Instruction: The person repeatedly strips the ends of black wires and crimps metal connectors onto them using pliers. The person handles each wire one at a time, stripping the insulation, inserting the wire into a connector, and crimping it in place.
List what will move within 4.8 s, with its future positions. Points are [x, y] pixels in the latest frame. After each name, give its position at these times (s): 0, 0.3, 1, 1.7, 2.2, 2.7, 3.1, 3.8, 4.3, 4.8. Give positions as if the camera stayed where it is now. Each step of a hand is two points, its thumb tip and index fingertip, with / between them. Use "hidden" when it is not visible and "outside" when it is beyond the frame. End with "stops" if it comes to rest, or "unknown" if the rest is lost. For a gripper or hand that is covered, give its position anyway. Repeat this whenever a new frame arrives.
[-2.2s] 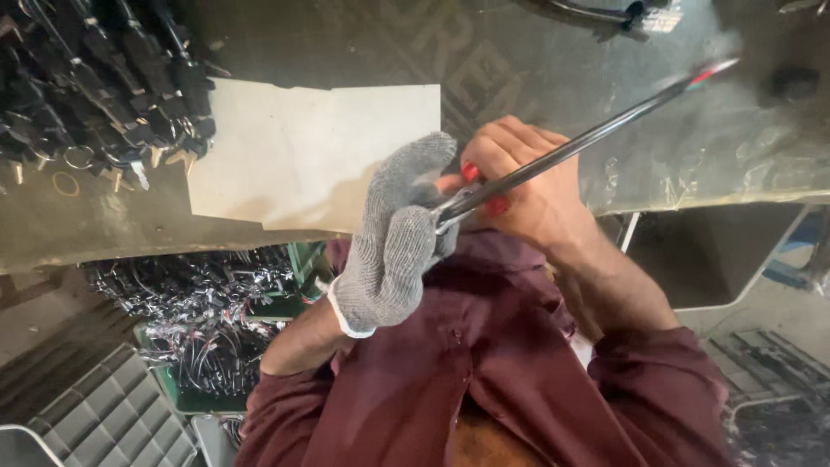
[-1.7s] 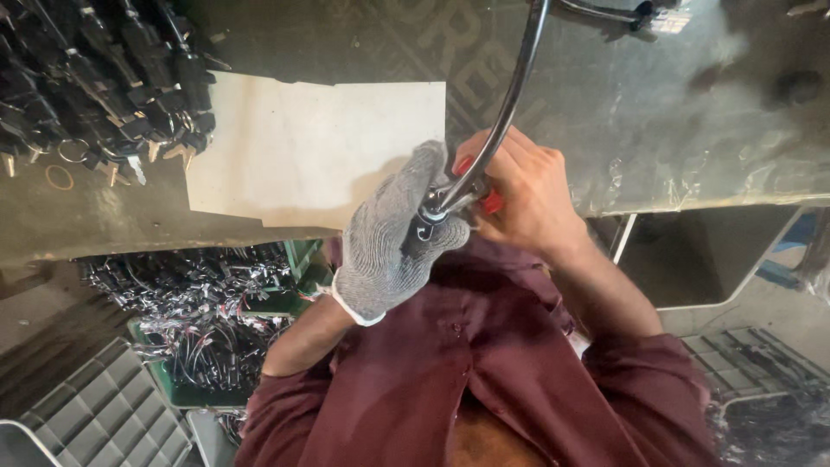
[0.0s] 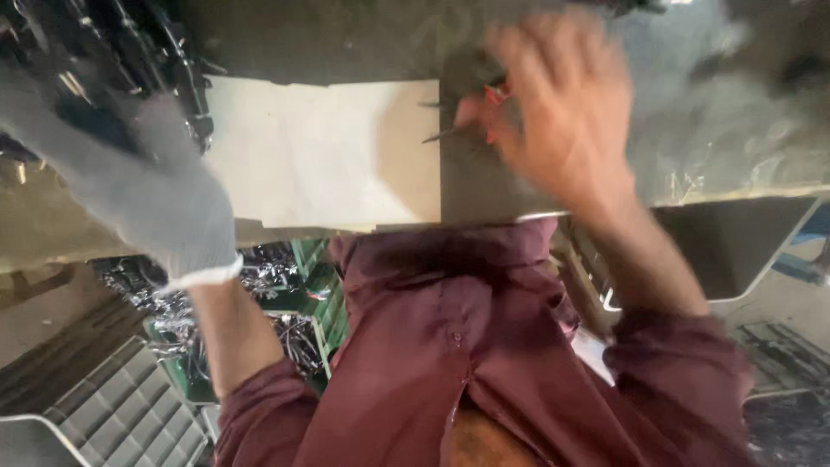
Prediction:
black sleeved cable with key switch: hidden hidden [380, 136] [542, 287] [592, 269] [299, 137] [297, 169] [336, 104] [338, 139] [431, 64]
left hand: [175, 105]/[48, 59] [411, 113]/[360, 28] [423, 185]/[416, 160] [528, 294]/[522, 253] [534, 286]/[533, 253] [444, 181]/[439, 160] [451, 196]/[430, 167] [468, 188]/[454, 159] [466, 237]/[485, 181] [442, 164]/[462, 130]
right hand: [454, 103]/[486, 38] outside/[530, 2] [367, 227]/[347, 222] [612, 310]/[486, 265] outside/[779, 338] [444, 217]/[443, 173] [465, 183]/[459, 146] [472, 184]/[459, 166] [478, 223]/[441, 204] [459, 180]/[484, 121]

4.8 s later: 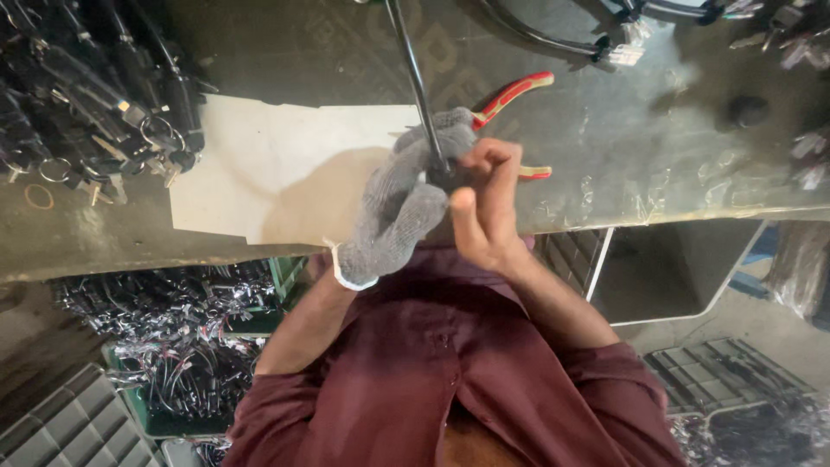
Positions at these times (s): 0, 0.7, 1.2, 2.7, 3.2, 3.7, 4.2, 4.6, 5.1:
red and yellow needle-nose pliers: [493, 117] [525, 173] [464, 195] [473, 217] [464, 144] [478, 138] stops
black sleeved cable with key switch: [418, 91] [508, 126] [502, 162] [541, 206] [178, 185] hidden hidden hidden hidden
black sleeved cable with key switch: hidden hidden hidden hidden hidden hidden [573, 103] [367, 228] [489, 300]
left hand: [428, 184]/[447, 152] [416, 220]/[449, 195] [403, 254]/[396, 166] [451, 285]/[457, 196] [236, 170]/[198, 130] [367, 141]/[305, 61] [453, 211]/[448, 177] [385, 236]/[402, 169] [450, 272]/[453, 253]
right hand: [442, 199]/[466, 145] [475, 192]/[474, 176] [418, 201]/[464, 182] [435, 211]/[457, 195] [430, 176]/[474, 112] [496, 58]/[485, 52] [552, 151]/[503, 144] [410, 257]/[424, 249] [552, 352]/[498, 301]

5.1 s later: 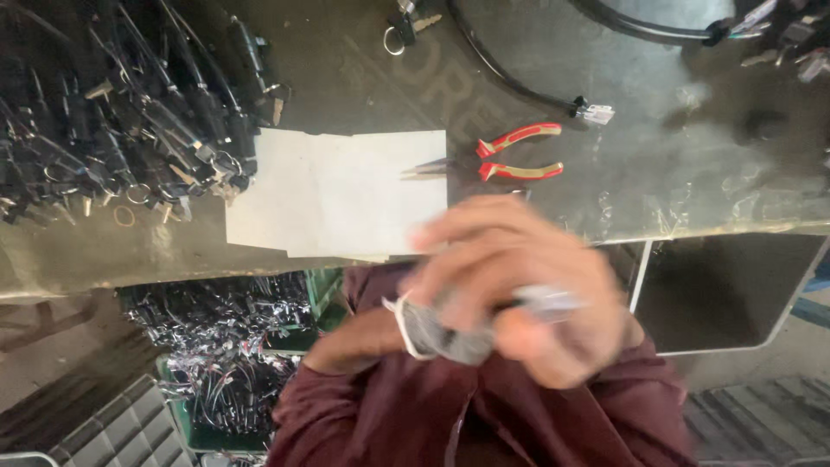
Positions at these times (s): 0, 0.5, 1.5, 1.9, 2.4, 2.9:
black sleeved cable with key switch: [506, 307] [544, 185] [327, 196] [366, 148] [377, 250] [395, 125]
left hand: [473, 287]/[476, 269] [464, 235]/[471, 239] [462, 243]/[451, 206] [480, 234]/[471, 183] [469, 283]/[479, 253] [415, 183]/[431, 143]
right hand: [544, 333]/[503, 295] [735, 208]/[724, 155] [477, 225]/[470, 193] [485, 222]/[467, 201] [483, 269]/[435, 231] [446, 245]/[477, 164]

